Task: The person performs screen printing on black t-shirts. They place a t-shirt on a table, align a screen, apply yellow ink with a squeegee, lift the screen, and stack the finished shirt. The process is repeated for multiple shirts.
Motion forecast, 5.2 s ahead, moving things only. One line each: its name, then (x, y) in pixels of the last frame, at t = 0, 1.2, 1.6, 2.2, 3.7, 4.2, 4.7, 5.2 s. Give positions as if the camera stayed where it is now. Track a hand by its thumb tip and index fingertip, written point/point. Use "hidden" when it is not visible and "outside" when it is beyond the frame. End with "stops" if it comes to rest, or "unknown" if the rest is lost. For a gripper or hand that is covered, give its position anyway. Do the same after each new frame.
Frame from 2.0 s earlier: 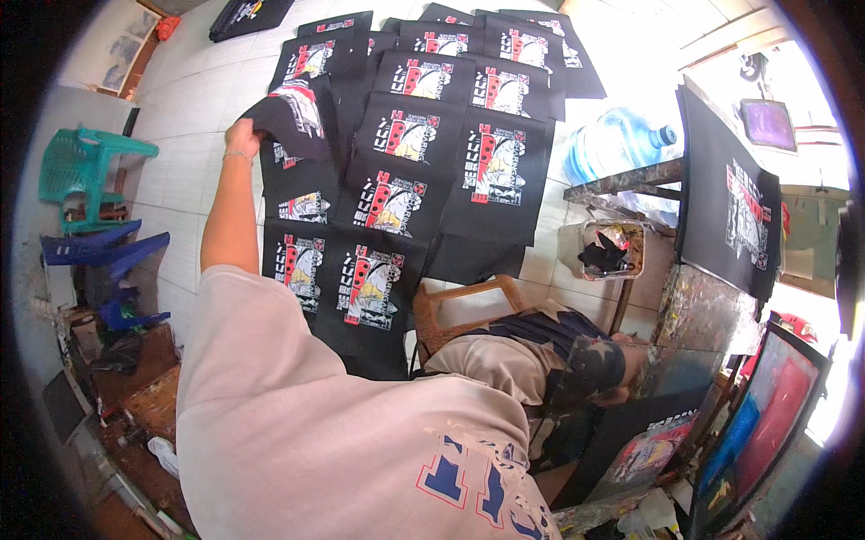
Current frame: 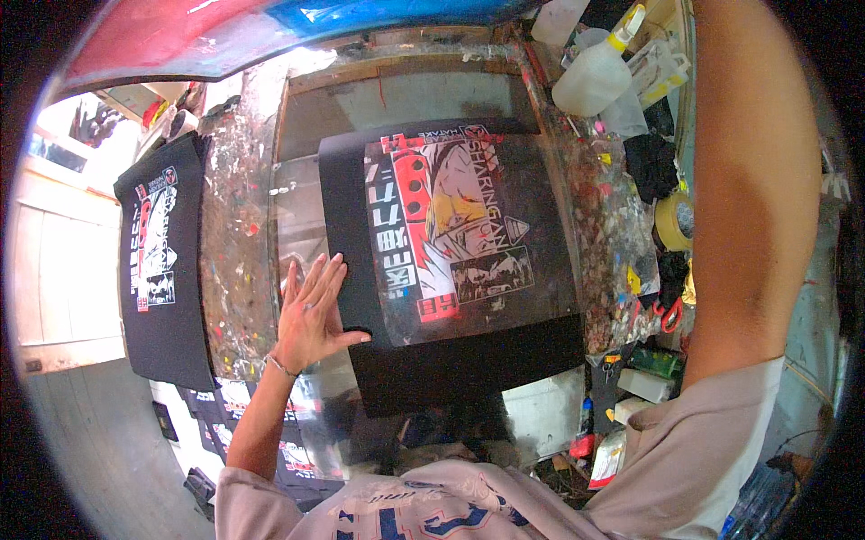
black printed shirt panel: (453, 263) (449, 268) (449, 266) (464, 354) stops
wooden screen printing frame: hidden hidden hidden (314, 47) (373, 196) stops
small wooden squeegee: hidden hidden hidden hidden (433, 118) (430, 145) (444, 190) (459, 193)
left hand: (367, 339)/(341, 265) (365, 346)/(338, 266) (365, 334)/(333, 263) (462, 246)/(317, 146) (377, 329)/(357, 313) stops

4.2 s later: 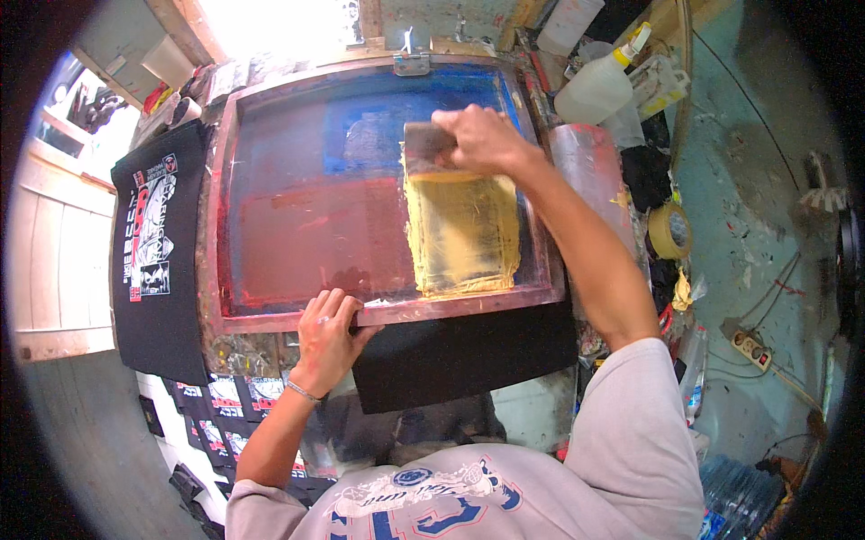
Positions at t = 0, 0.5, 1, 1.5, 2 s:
small wooden squeegee: (435, 146) (448, 190) (462, 194) (445, 123) (441, 185)
right hand: (451, 151)/(446, 131) (463, 193)/(451, 167) (469, 202)/(479, 184) (451, 132)/(457, 109) (452, 191)/(447, 166)

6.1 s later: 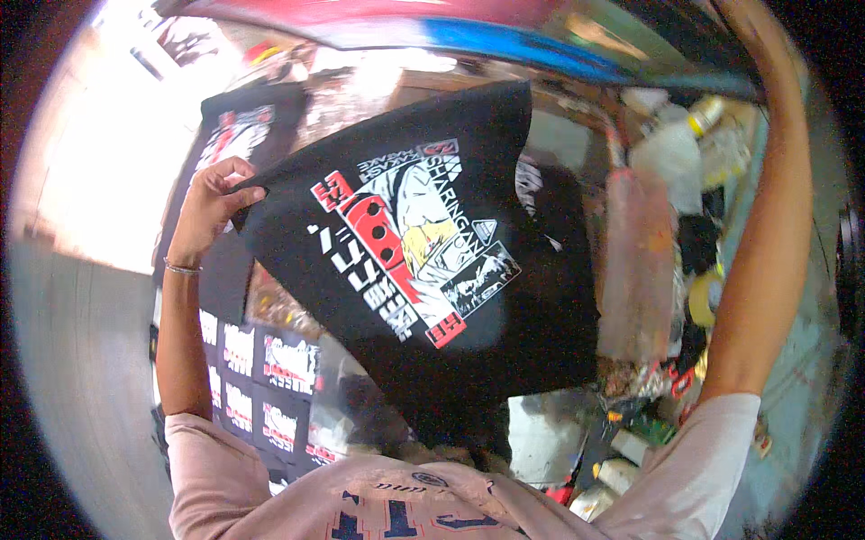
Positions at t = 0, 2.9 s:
black printed shirt panel: (412, 256) (282, 500)
wooden screen printing frame: (432, 34) (538, 69)
left hand: (260, 198)/(254, 187) (325, 502)/(324, 504)
right hand: outside (717, 38)/(704, 8)

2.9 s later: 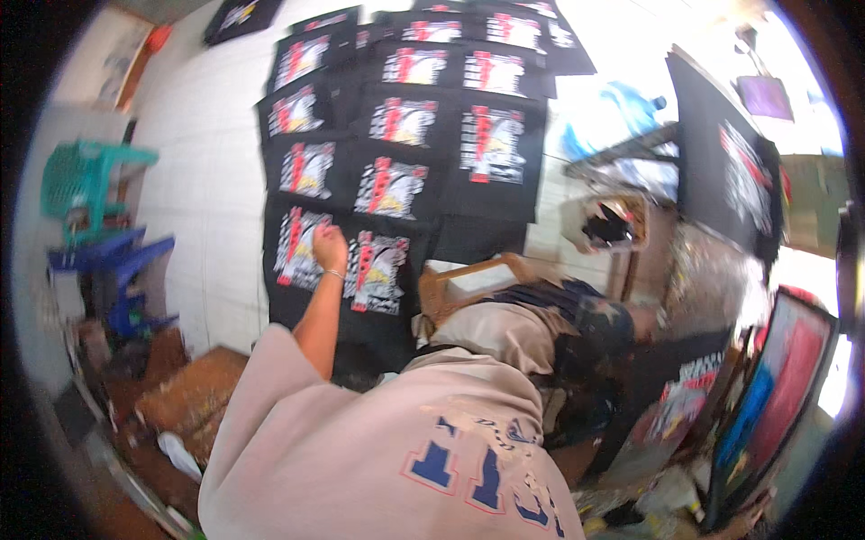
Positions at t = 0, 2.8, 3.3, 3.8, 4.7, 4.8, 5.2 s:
black printed shirt panel: (665, 408) (676, 372) (672, 370) (720, 416) stops
wooden screen printing frame: (764, 398) hidden hidden (807, 370) (723, 329) stops
small wooden squeegee: hidden hidden hidden hidden (697, 384) (689, 387) (723, 368)
clear plastic alignment sheet: (687, 412) (687, 412) (687, 412) (695, 450) (679, 462) stops
left hand: (331, 229)/(324, 226) (646, 322)/(692, 311) (642, 320)/(689, 311) (705, 454)/(716, 429) (667, 328)/(685, 312) stops

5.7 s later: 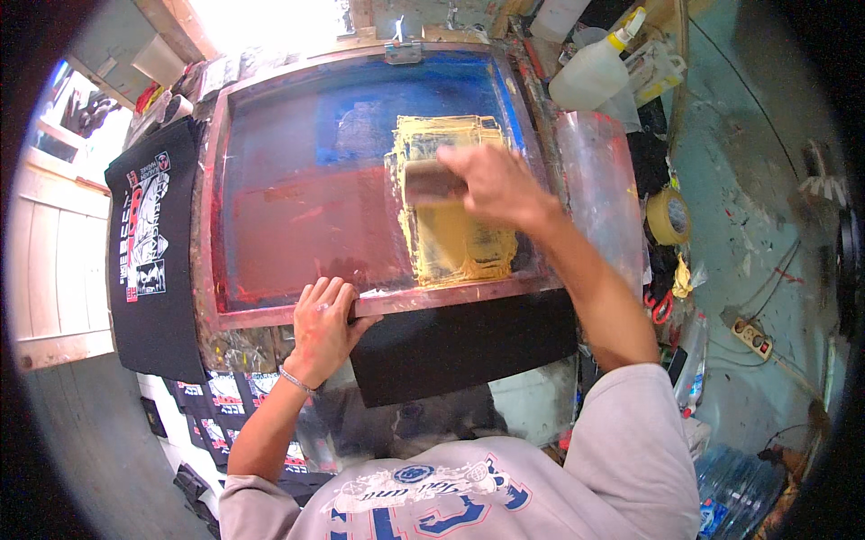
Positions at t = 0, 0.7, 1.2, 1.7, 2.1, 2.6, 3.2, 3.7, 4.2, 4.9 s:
wooden screen printing frame: (376, 185) (335, 167) (357, 174) (371, 178) (378, 181) (377, 184) (372, 182) (371, 184) (375, 181) (381, 178)
small wooden squeegee: (435, 180) (475, 205) (466, 250) (459, 281) (455, 299) (440, 205) (440, 155) (431, 145) (431, 117) (445, 176)
clear plastic alignment sheet: (597, 192) (597, 192) (548, 196) (579, 174) stops
left hand: (377, 318)/(350, 301) (337, 265)/(299, 255) (590, 294)/(565, 237) (478, 278)/(443, 183) (339, 322)/(327, 300) (373, 316)/(336, 298) (375, 315)/(337, 300) (374, 320)/(338, 303) (374, 314)/(336, 299) (370, 313)/(334, 299)
right hand: (467, 180)/(452, 164) (492, 216)/(522, 177) unknown

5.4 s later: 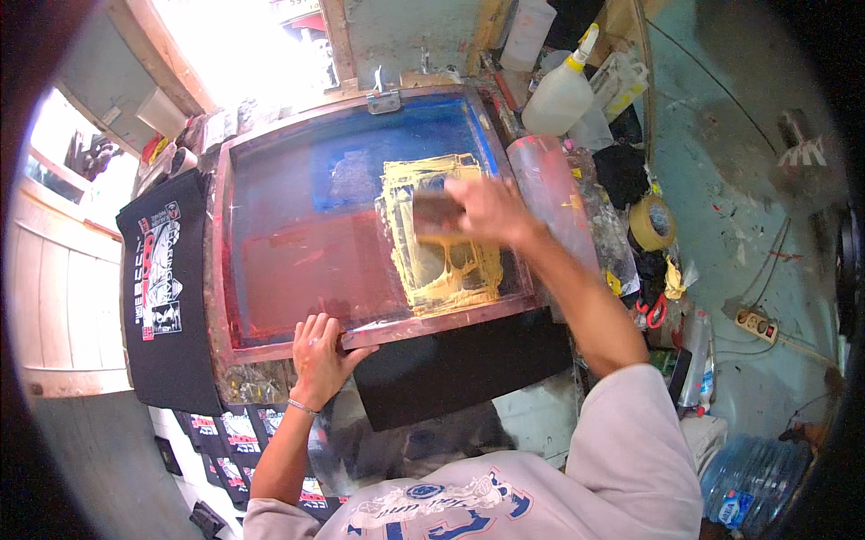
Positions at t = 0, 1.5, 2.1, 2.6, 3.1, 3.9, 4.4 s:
black printed shirt panel: (462, 364) (462, 364) (462, 364) (443, 283) (407, 262) (254, 309) (231, 384)
wooden screen printing frame: (369, 223) (354, 220) (336, 55) hidden hidden (370, 8) (263, 65)
small wooden squeegee: (442, 215) (450, 287) hidden hidden hidden outside hidden
clear plastic alignment sheet: (554, 196) (554, 196) (542, 212) (500, 214) stops
left hand: (375, 348)/(342, 336) (354, 331)/(307, 322) (572, 299)/(546, 260) (330, 182)/(320, 180) (264, 201)/(260, 189) (295, 442)/(299, 433) (286, 449)/(298, 455)
right hand: (459, 212)/(459, 196) (471, 289)/(467, 261) outside unknown

